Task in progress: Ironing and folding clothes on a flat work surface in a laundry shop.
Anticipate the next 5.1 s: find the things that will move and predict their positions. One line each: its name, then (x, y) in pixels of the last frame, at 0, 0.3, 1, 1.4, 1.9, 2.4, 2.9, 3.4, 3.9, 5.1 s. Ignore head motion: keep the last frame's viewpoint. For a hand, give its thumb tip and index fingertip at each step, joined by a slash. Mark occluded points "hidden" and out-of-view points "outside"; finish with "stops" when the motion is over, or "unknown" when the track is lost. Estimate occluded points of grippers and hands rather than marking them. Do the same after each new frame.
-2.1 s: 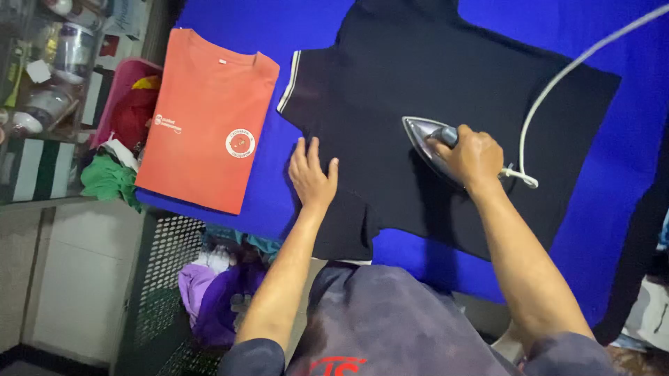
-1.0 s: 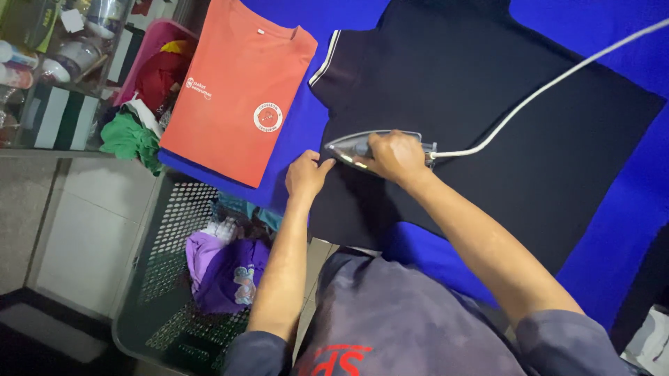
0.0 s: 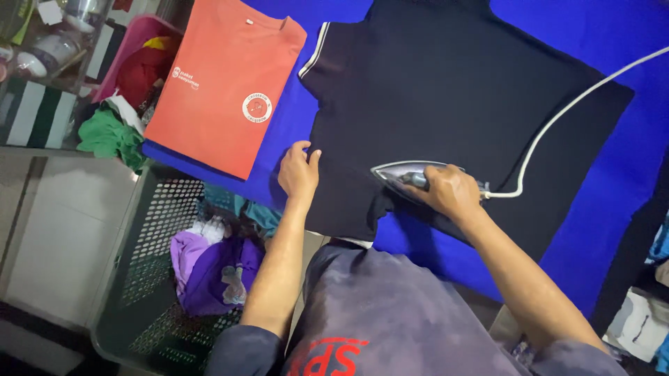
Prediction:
clothes iron with white cord: (423, 184) (456, 159) (459, 109) (409, 47) (423, 36) (454, 57) (495, 91) (558, 161) (617, 203) (653, 204)
left hand: (318, 152)/(306, 144) (327, 155)/(318, 135) (380, 125)/(362, 94) (379, 129)/(360, 97) (379, 129)/(361, 96) (377, 128)/(360, 96) (378, 126)/(360, 93) (383, 126)/(359, 88) (451, 172)/(447, 135) (450, 151)/(447, 120)
right hand: (406, 187)/(433, 179) (440, 156)/(470, 156) (446, 105)/(476, 100) (396, 47)/(425, 37) (410, 29)/(440, 23) (444, 50)/(477, 46) (484, 86)/(513, 89) (555, 147)/(577, 163) (627, 189)/(637, 211) (518, 180)/(539, 179)

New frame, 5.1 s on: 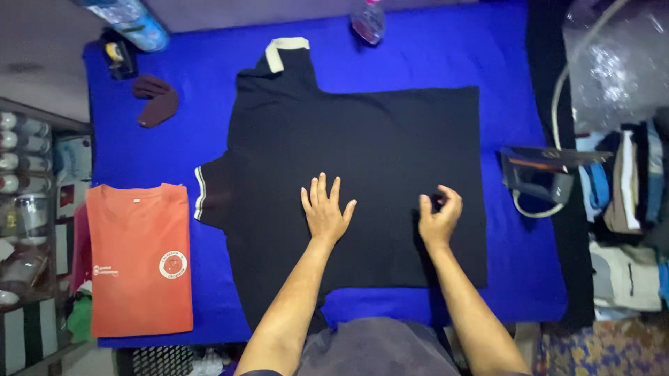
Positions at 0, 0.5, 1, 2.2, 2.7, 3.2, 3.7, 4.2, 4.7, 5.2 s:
clear spray bottle with pink nozzle: (368, 19) (368, 19) (386, 42) (335, 262) (423, 255) (427, 265) (407, 226) (406, 167) (389, 41) (380, 43)
left hand: (353, 201)/(336, 177) (356, 197)/(337, 170) (354, 197)/(335, 170) (304, 246)/(286, 229) (309, 244)/(290, 227) (308, 242)/(288, 225) (317, 223)/(302, 206) (340, 159)/(315, 136) (338, 146)/(308, 125) (340, 150)/(309, 128)
right hand: (426, 196)/(444, 187) (369, 29)/outside (384, 30)/(401, 20) (325, 264)/(325, 250) (412, 248)/(419, 236) (419, 267)/(424, 251) (389, 229)/(409, 207) (387, 172)/(405, 151) (371, 58)/(394, 41) (391, 109)/(424, 84)

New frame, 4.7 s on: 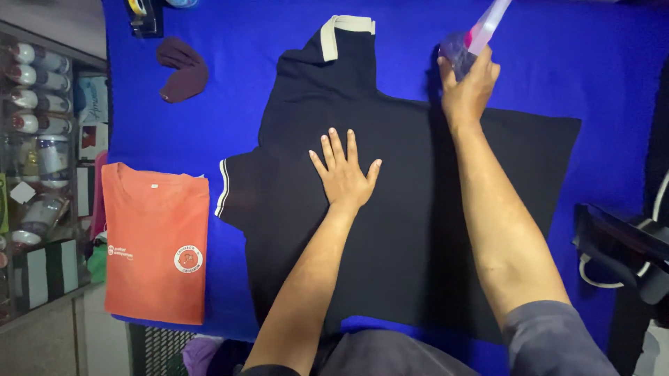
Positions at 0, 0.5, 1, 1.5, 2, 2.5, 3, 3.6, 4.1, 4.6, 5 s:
clothes iron with white cord: (624, 247) (624, 247) (624, 247) (627, 219) (467, 283) (473, 207) (349, 227) (288, 217) (301, 148) (465, 179) (515, 213)
clear spray bottle with pink nozzle: (468, 44) (450, 58) stops
left hand: (377, 161)/(348, 130) (378, 164)/(347, 133) (377, 196)/(358, 165) (374, 263)/(362, 235) (372, 264)/(361, 237) (347, 259)/(331, 234) (292, 240)/(268, 221) (286, 240)/(253, 223) (285, 240)/(260, 221) (354, 254)/(334, 224) (379, 260)/(364, 226)
right hand: (440, 60)/(474, 44) (450, 132)/(500, 112) (557, 263)/(584, 271) (640, 224)/(668, 224) (453, 287)/(470, 275) (463, 190)/(494, 181) (338, 226)/(358, 217) (284, 220)/(297, 200) (293, 130)/(315, 118) (462, 160)/(492, 161) (501, 194)/(529, 191)

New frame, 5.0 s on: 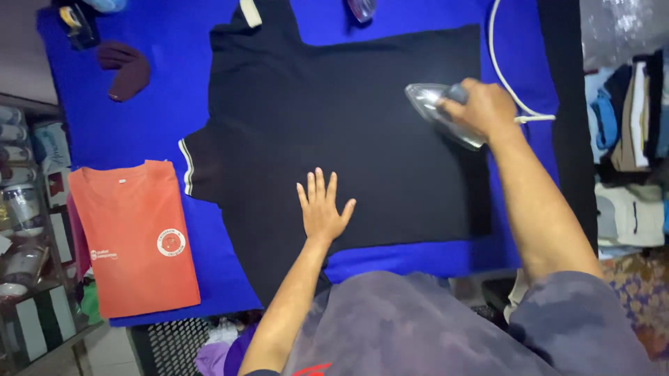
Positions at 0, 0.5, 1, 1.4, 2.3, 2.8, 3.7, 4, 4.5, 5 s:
clothes iron with white cord: (452, 113) (466, 215) (568, 130) (547, 150) (533, 155) stops
black polo shirt with white trim: (345, 143) (345, 143) (345, 143) (345, 143) (345, 143) (348, 132) (354, 138) (348, 133) (348, 121) (349, 119)
left hand: (354, 201)/(332, 173) (352, 201)/(330, 175) (350, 201)/(330, 176) (348, 201)/(328, 176) (335, 216)/(321, 193) (305, 247)/(300, 232) (280, 239)/(280, 225) (269, 232)/(271, 217) (258, 184)/(255, 171) (262, 154)/(258, 133)
right hand: (439, 104)/(463, 96) (442, 221)/(464, 212) (559, 128)/(579, 133) (549, 162)/(554, 160) (401, 200)/(404, 197) (330, 258)/(317, 254) (368, 235)/(368, 224) (395, 224)/(395, 217) (395, 172)/(403, 169) (391, 144)/(400, 137)

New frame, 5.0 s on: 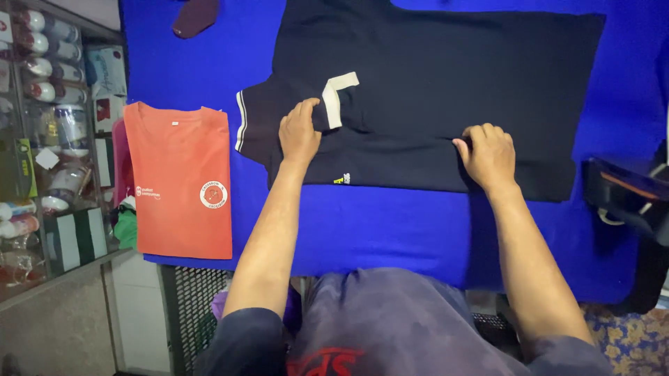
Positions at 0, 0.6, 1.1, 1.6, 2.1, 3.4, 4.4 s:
black polo shirt with white trim: (413, 104) (404, 103) (402, 102) (420, 104) (412, 102) (397, 105) (408, 113)
left hand: (315, 124)/(317, 102) (314, 131)/(295, 104) (304, 113)/(296, 92) (346, 148)/(328, 120) (381, 152)/(384, 126) (410, 168)/(409, 137) (345, 175)/(339, 171)
right hand: (454, 141)/(466, 136) (352, 119)/(375, 91) (366, 111)/(379, 89) (376, 126)/(392, 99) (461, 155)/(473, 139) (474, 164)/(507, 142) (435, 187)/(443, 184)

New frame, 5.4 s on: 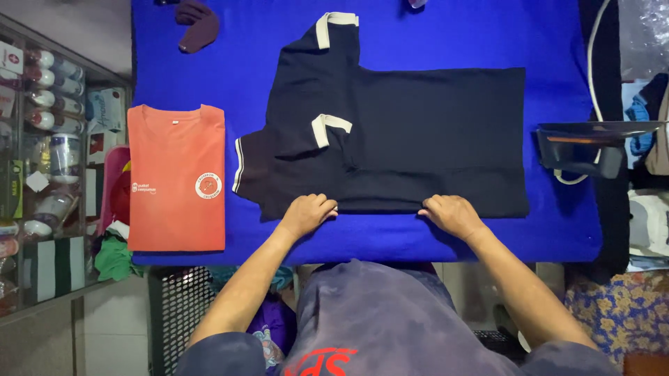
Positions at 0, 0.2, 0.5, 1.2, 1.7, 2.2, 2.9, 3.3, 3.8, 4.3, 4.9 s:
left hand: (337, 216)/(332, 207) (336, 199)/(329, 192) (315, 155)/(300, 132) (313, 153)/(306, 143) (318, 176)/(302, 154) (291, 183)/(287, 176) (325, 186)/(315, 164) (335, 172)/(322, 152) (339, 94)/(333, 73) (329, 33)/outside (342, 89)/(333, 73)
right hand: (420, 213)/(429, 207) (407, 199)/(418, 197) (358, 146)/(360, 139) (323, 145)/(325, 132) (305, 123)/(306, 102) (310, 203)/(302, 193) (339, 197)/(342, 167) (356, 179)/(360, 152) (409, 109)/(417, 90) (418, 81)/(424, 59) (422, 81)/(424, 61)

